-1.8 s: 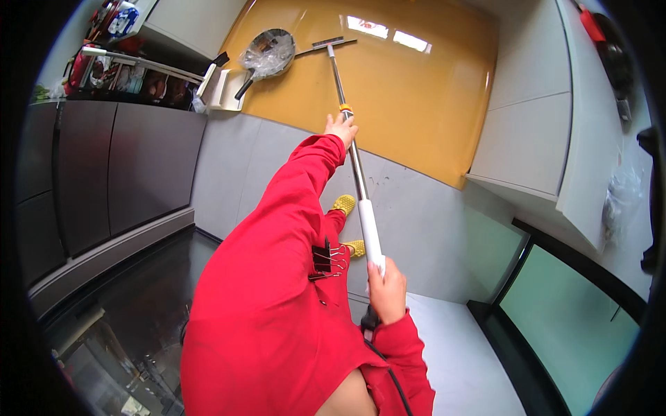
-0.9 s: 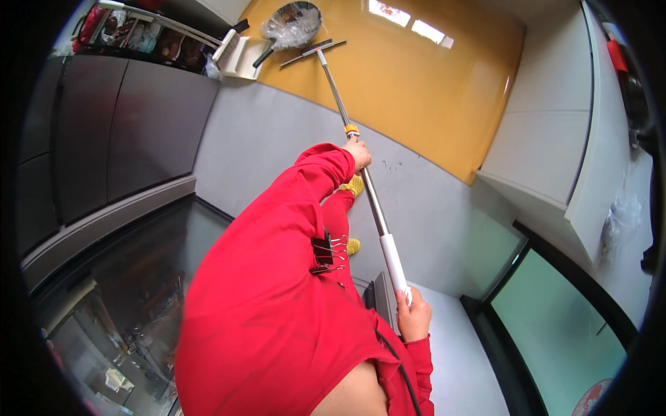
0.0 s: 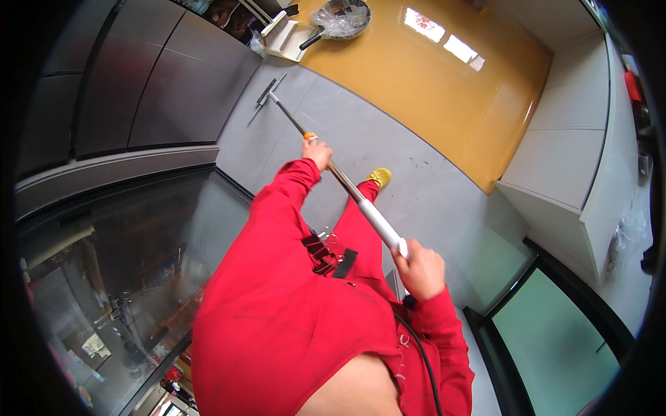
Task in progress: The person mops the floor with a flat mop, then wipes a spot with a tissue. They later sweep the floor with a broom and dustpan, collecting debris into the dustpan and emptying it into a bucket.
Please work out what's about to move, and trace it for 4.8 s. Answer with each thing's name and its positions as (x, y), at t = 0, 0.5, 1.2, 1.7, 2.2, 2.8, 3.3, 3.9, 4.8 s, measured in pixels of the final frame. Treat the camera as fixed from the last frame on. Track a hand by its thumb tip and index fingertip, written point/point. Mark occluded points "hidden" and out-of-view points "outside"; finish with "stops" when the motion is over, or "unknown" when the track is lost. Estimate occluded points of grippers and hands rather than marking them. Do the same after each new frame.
long-handled flat squeegee mop: (323, 153) (371, 172) (409, 225) (433, 266) (462, 283) (477, 290) (474, 299) (463, 282) (487, 279)
folded white tissue: (403, 249) (522, 296) (477, 371) (440, 406) outside outside outside (504, 382) (554, 404)
left hand: (328, 162)/(326, 157) (401, 215)/(399, 209) (419, 263)/(420, 258) (419, 294)/(422, 288) (438, 316)/(442, 310) (448, 322)/(450, 316) (441, 330)/(445, 325) (432, 268)/(434, 266) (490, 311)/(488, 306)
right hand: (399, 254)/(410, 257) (513, 294)/(515, 298) (472, 367)/(471, 372) (439, 403)/(435, 409) outside outside outside (503, 378)/(502, 382) (555, 399)/(553, 396)

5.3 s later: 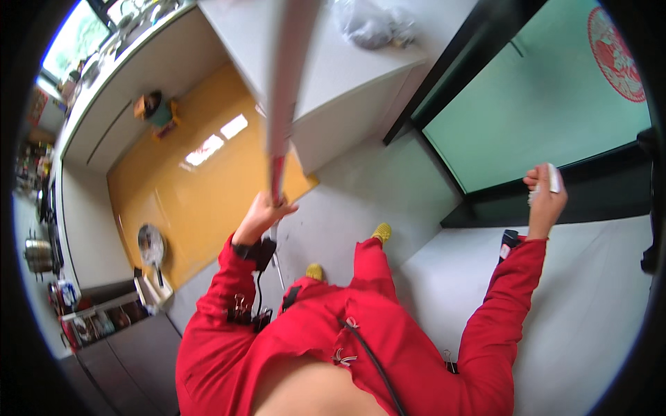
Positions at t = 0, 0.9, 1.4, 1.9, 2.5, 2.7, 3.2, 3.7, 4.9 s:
long-handled flat squeegee mop: (277, 182) (459, 115) (491, 107) (507, 94) (507, 72) (514, 71) (532, 116) (508, 102) (500, 116)
folded white tissue: (553, 179) hidden hidden (523, 66) (551, 108) (555, 121) (562, 130) hidden hidden
black-framed frosted glass door: (531, 104) (540, 119) (551, 113) (563, 128) (563, 175) (562, 179) (550, 175) (523, 169) (523, 169)
left hand: (294, 207)/(282, 213) (462, 135)/(450, 136) (493, 120)/(485, 121) (514, 104)/(510, 106) (515, 84)/(513, 84) (520, 82)/(517, 82) (528, 115)/(527, 113) (501, 113)/(501, 113) (499, 117)/(499, 116)
right hand: (544, 168)/(536, 171) (501, 62)/(503, 67) (499, 60)/(502, 65) (522, 66)/(524, 69) (549, 105)/(550, 112) (554, 118)/(555, 124) (562, 126)/(560, 131) (523, 109)/(524, 115) (508, 108)/(511, 112)

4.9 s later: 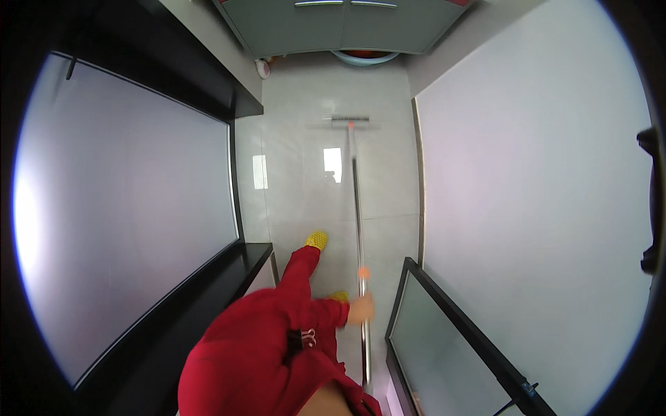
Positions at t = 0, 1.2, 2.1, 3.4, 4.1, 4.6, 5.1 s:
long-handled flat squeegee mop: (363, 268) (401, 218) (361, 282) (319, 276) (377, 350) (355, 286) (368, 379)
folded white tissue: hidden (394, 355) (374, 406) (377, 390) outside (366, 355) hidden
left hand: (363, 316)/(362, 315) (385, 245)/(388, 243) (354, 322)/(355, 320) (331, 310)/(332, 302) (380, 378)/(383, 374) (347, 304)/(358, 284) (366, 390)/(370, 389)
right hand: (364, 395)/(374, 397) (383, 359)/(392, 361) (364, 403)/(371, 401) (366, 393)/(378, 390) outside (362, 363)/(368, 350) outside

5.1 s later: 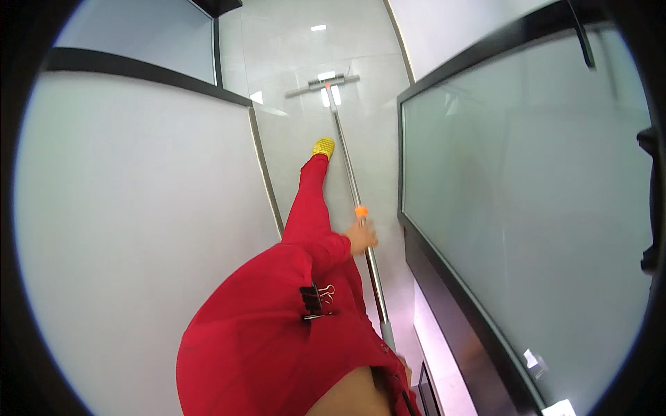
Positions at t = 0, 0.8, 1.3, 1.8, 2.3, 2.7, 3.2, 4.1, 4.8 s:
long-handled flat squeegee mop: (360, 211) (368, 184) (363, 257) (375, 282) (369, 335) (331, 254) (362, 323) (375, 337) (371, 383)
folded white tissue: hidden hidden hidden hidden hidden (364, 326) (374, 360) (386, 399) outside
left hand: (362, 247)/(369, 244) (365, 213)/(366, 211) (357, 302)/(359, 299) (368, 305)/(371, 302) (365, 366)/(368, 364) (340, 270)/(346, 254) (364, 339)/(373, 332) (367, 335)/(371, 330) (363, 396)/(366, 393)
right hand: (385, 361)/(395, 353) (365, 341)/(373, 338) (360, 389)/(368, 388) (373, 384)/(378, 383) outside (359, 336)/(364, 332) (386, 401)/(391, 398) (383, 400)/(384, 399) outside

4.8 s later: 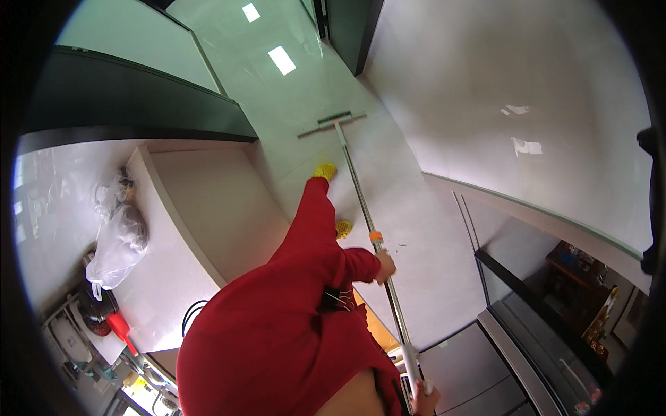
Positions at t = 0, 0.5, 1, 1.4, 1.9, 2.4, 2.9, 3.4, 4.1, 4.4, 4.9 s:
long-handled flat squeegee mop: (376, 238) (317, 154) (379, 254) (382, 279) (427, 281) (335, 180) (401, 278) (384, 240) (386, 311) (393, 306) (418, 310)
folded white tissue: (428, 388) (392, 290) (449, 366) (456, 374) (517, 390) (418, 309) (455, 412) (404, 372) (409, 406) (426, 395) (445, 402)
left hand: (375, 281)/(380, 274) (327, 191)/(329, 182) (392, 282)/(391, 278) (396, 306)/(395, 299) (444, 315)/(444, 306) (350, 205)/(350, 200) (404, 319)/(407, 313) (377, 267)/(380, 263) (381, 328)/(383, 324) (388, 317)/(389, 312) (414, 334)/(416, 330)
right hand: (417, 382)/(423, 383) (389, 292)/(394, 294) (441, 366)/(445, 367) (449, 373)/(454, 375) (507, 386)/(514, 386) (413, 317)/(418, 314) (449, 404)/(450, 408) (397, 369)/(399, 370) (404, 404)/(406, 405) (422, 395)/(425, 395) (442, 400)/(445, 399)

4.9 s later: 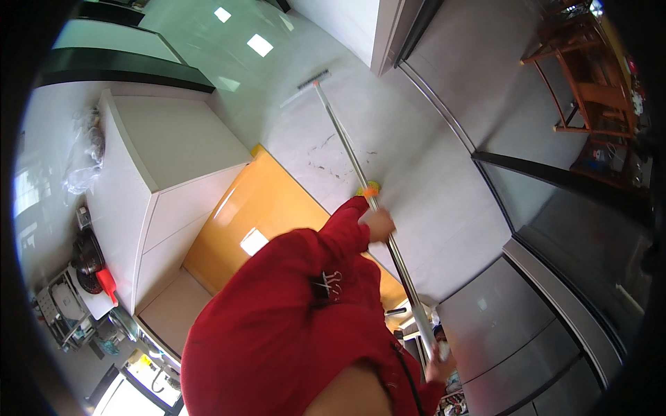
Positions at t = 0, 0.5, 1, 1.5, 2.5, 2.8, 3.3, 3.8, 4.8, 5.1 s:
long-handled flat squeegee mop: (370, 194) (362, 197) (370, 270) (368, 265) (451, 191) (446, 196) (364, 266) (363, 245) (411, 193) (365, 162)
folded white tissue: (443, 350) (395, 346) hidden hidden (521, 329) (497, 337) (452, 358) (409, 373) (548, 272) (520, 229)
left hand: (382, 240)/(384, 233) (367, 227)/(367, 225) (361, 306)/(363, 302) (358, 286)/(357, 284) (458, 230)/(457, 221) (446, 237)/(446, 228) (350, 300)/(356, 295) (366, 279)/(369, 271) (442, 215)/(439, 207) (399, 172)/(393, 163)
right hand: (436, 346)/(445, 346) (386, 342)/(390, 344) (359, 392)/(363, 394) (344, 377)/(346, 378) (510, 328)/(514, 331) (487, 336)/(489, 340) (356, 391)/(358, 396) (397, 374)/(401, 376) (538, 279)/(542, 277) (511, 241)/(517, 236)

